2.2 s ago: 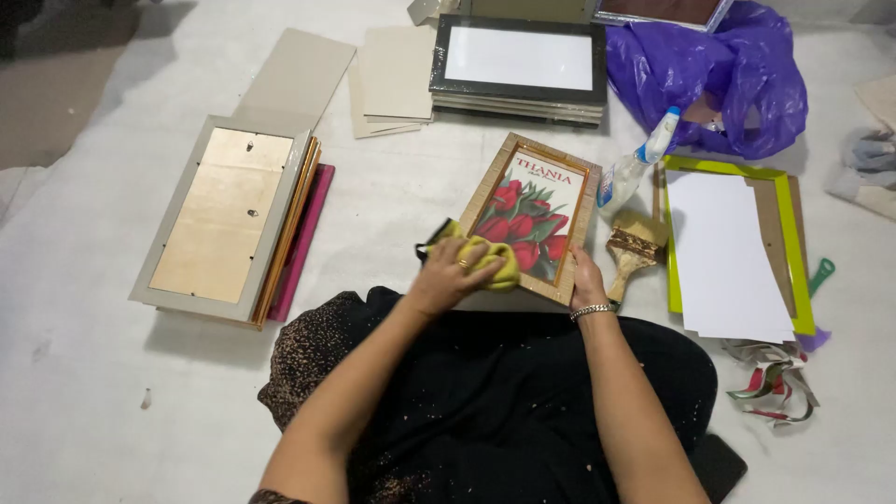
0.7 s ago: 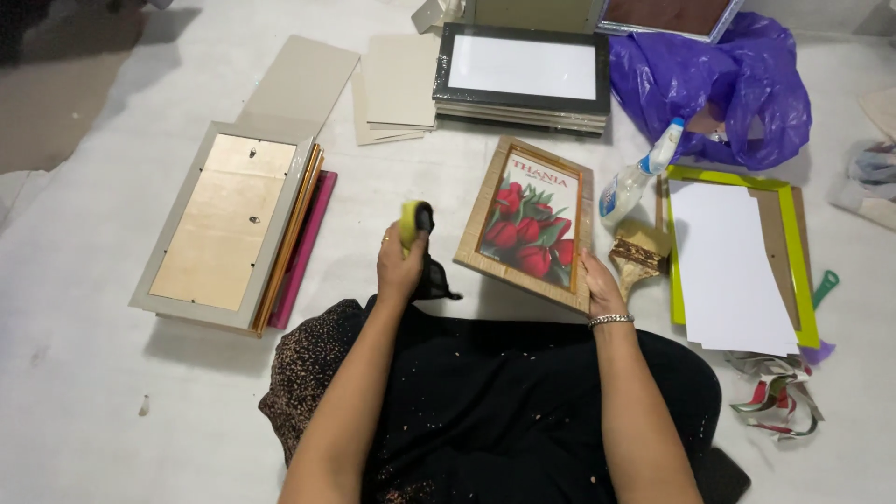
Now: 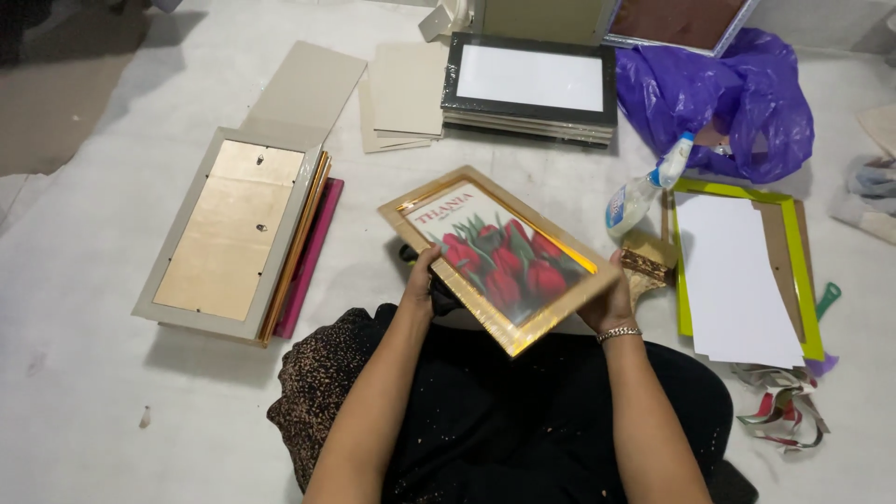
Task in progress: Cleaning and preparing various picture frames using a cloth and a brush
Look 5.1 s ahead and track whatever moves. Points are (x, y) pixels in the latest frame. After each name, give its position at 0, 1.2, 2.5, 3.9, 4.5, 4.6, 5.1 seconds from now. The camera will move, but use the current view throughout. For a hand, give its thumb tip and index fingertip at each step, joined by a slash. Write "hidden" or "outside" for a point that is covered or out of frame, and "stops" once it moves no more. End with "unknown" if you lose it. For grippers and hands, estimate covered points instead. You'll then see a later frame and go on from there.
yellow and black cloth: (431, 280) (441, 296) (491, 282) (542, 289) (401, 268) (390, 273) (402, 249)
left hand: (439, 247)/(451, 248) (486, 302)/(453, 295) (487, 282)/(510, 274) (568, 286)/(578, 279) (399, 270)/(424, 246) (371, 282)/(380, 244) (398, 247)/(397, 235)
right hand: (624, 251)/(585, 260) (584, 267)/(593, 253) (624, 250)/(582, 247) (602, 259)/(589, 252) (586, 264)/(584, 252) (587, 262)/(586, 249) (601, 253)/(598, 241)

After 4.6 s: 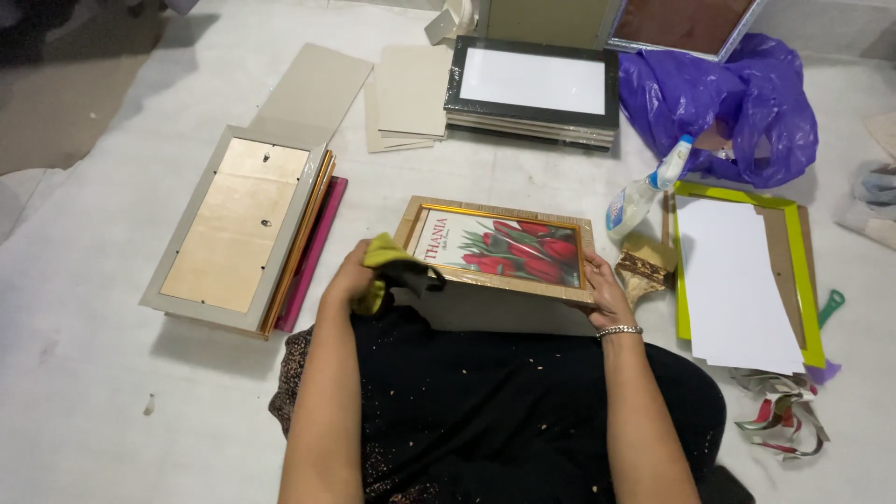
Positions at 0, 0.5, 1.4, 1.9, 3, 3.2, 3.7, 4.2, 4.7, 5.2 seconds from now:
wooden picture frame with tulip print: (494, 248) (500, 240) (514, 230) (519, 238) stops
yellow and black cloth: (391, 272) (403, 248) (524, 313) (475, 288) (538, 304) (501, 297) (531, 305) (439, 285) (503, 269) (430, 213)
left hand: (372, 280)/(382, 243) (400, 246)/(399, 234) (525, 309)/(510, 297) (472, 307)/(480, 254) (564, 312)/(578, 300) (521, 305)/(544, 296) (561, 309)/(576, 300) (450, 270)/(441, 265) (511, 274)/(508, 227) (422, 219)/(416, 190)
right hand: (588, 264)/(588, 250) (602, 255)/(600, 243) (557, 265)/(540, 271) (574, 268)/(559, 263) (573, 281)/(573, 262) (578, 265)/(568, 264) (582, 265)/(573, 265) (576, 264)/(566, 264) stops

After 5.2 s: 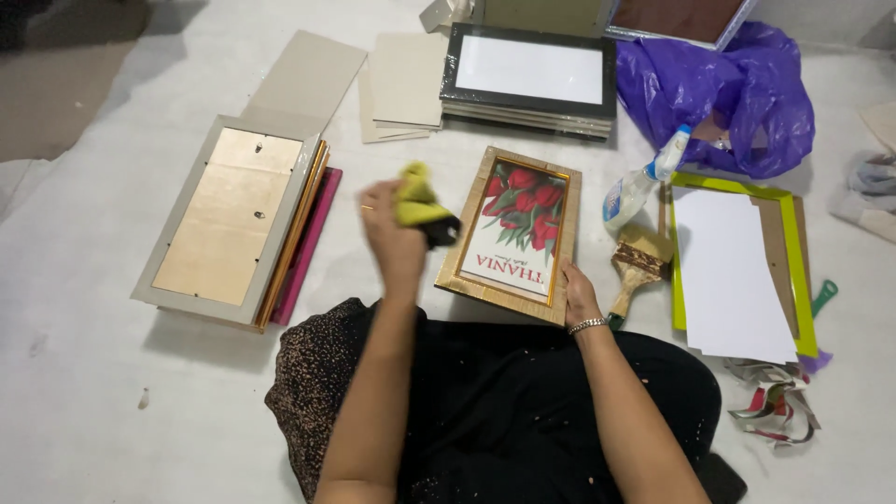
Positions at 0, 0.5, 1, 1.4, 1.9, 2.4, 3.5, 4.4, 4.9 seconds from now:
wooden picture frame with tulip print: (514, 231) (514, 228) (514, 235) (505, 233) (501, 238) (477, 210) (481, 249) (487, 252) (479, 253)
yellow and black cloth: (423, 207) (527, 251) (527, 258) (476, 259) (464, 259) (504, 249) (451, 212) (448, 200) (574, 241)
left hand: (414, 213)/(408, 184) (471, 287)/(454, 283) (445, 259)/(455, 271) (434, 262)/(446, 275) (430, 264)/(441, 277) (425, 239)/(423, 227) (403, 210)/(421, 212) (415, 216)/(428, 221) (416, 214)/(432, 224)
right hand: (566, 260)/(556, 257) (560, 267)/(551, 258) (582, 261)/(598, 253) (455, 266)/(467, 243) (457, 266)/(462, 246) (505, 245)/(513, 229) (433, 225)/(443, 207) (437, 211)/(443, 192) (569, 242)/(576, 232)

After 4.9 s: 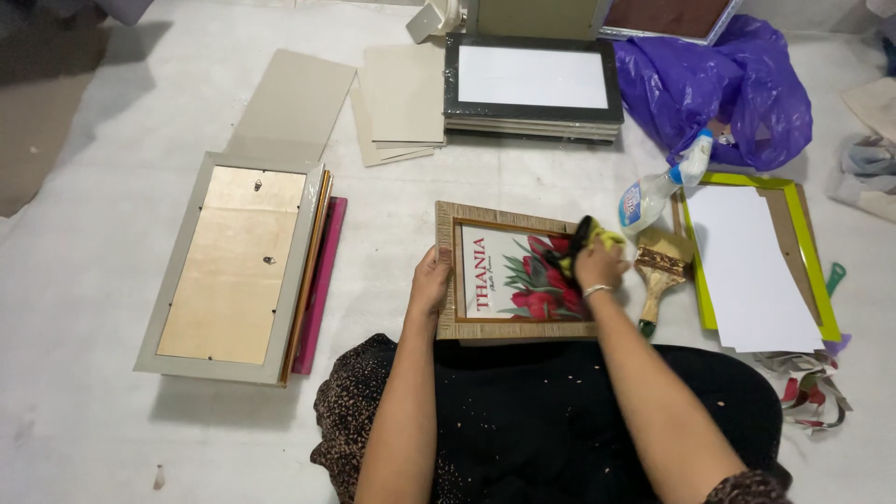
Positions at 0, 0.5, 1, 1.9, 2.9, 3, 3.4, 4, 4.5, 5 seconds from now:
yellow and black cloth: (592, 246) (535, 260) (479, 280) (549, 294) (558, 235) (507, 230) (563, 234) (508, 274) (473, 243) (590, 264)
left hand: (450, 242)/(463, 249) (449, 243)/(459, 243) (445, 245)/(456, 248) (434, 243)/(450, 258) (432, 240)/(447, 247) (430, 241)/(447, 250) (433, 241)/(448, 245) (435, 245)/(438, 240) (434, 249)/(427, 250) (436, 249)/(441, 243)
right hand: (588, 248)/(592, 237) (535, 261)/(536, 250) (476, 297)/(476, 276) (542, 306)/(545, 292) (547, 233)/(558, 224) (495, 226)/(505, 217) (558, 239)/(560, 228) (512, 287)/(512, 275) (465, 254)/(478, 238) (584, 270)/(591, 251)

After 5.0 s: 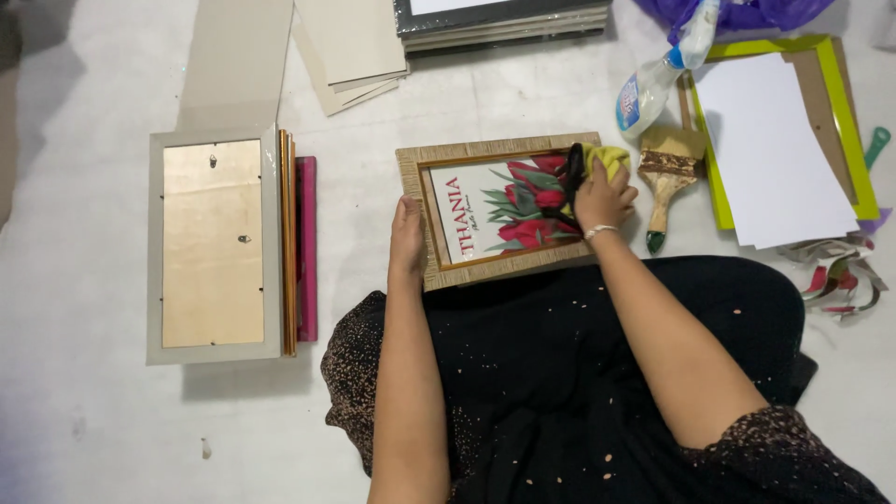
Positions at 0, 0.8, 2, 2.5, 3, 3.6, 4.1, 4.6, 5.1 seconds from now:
wooden picture frame with tulip print: (504, 207) (506, 205) (569, 211) (557, 223) (549, 194) (548, 198) (555, 193) (547, 191) (527, 181)
yellow and black cloth: (595, 174) (603, 192) (509, 146) (577, 171) (546, 168) (531, 182) (451, 189) (659, 147) (675, 155)
left hand: (411, 196)/(421, 185) (419, 198)/(425, 186) (459, 217)/(459, 202) (445, 205)/(445, 194) (409, 191)/(432, 207) (401, 201)/(430, 217) (396, 195)/(422, 210) (396, 192)/(427, 206) (492, 183)/(487, 156)
right hand: (588, 182)/(595, 158) (590, 199)/(602, 182) (515, 193)/(512, 144) (582, 219)/(580, 159) (573, 190)/(547, 157) (550, 207)/(537, 184) (435, 206)/(423, 193) (644, 190)/(659, 142) (638, 178)/(661, 151)

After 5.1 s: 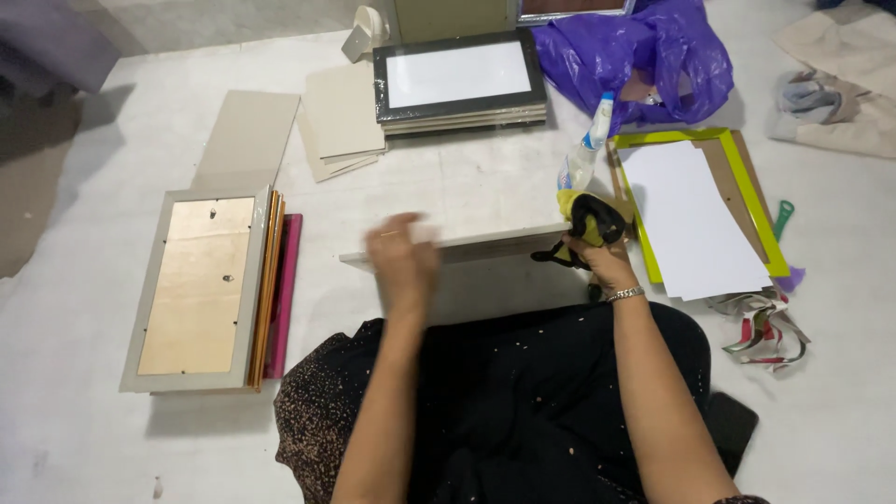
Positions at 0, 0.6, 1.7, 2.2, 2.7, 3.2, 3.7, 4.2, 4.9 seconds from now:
wooden picture frame with tulip print: (469, 245) (467, 234) (486, 197) (485, 200) (489, 208) (486, 211) (482, 212) (477, 217) (455, 221)
yellow and black cloth: (588, 224) (603, 224) (583, 187) (521, 202) (534, 213) (441, 236) (440, 236) (450, 239) (528, 247)
left hand: (427, 239)/(420, 216) (531, 219)/(522, 214) (417, 225)/(425, 207) (438, 235)/(445, 211) (431, 242)/(433, 219) (421, 240)/(425, 228) (421, 235)/(424, 215) (408, 220)/(417, 228) (411, 261)/(402, 210)
right hand: (559, 243)/(579, 222) (580, 227)/(587, 221) (570, 203)/(586, 184) (484, 240)/(507, 203) (533, 233)/(517, 216) (443, 249)/(421, 243) (435, 249)/(411, 240) (441, 253)/(420, 235) (512, 260)/(527, 229)

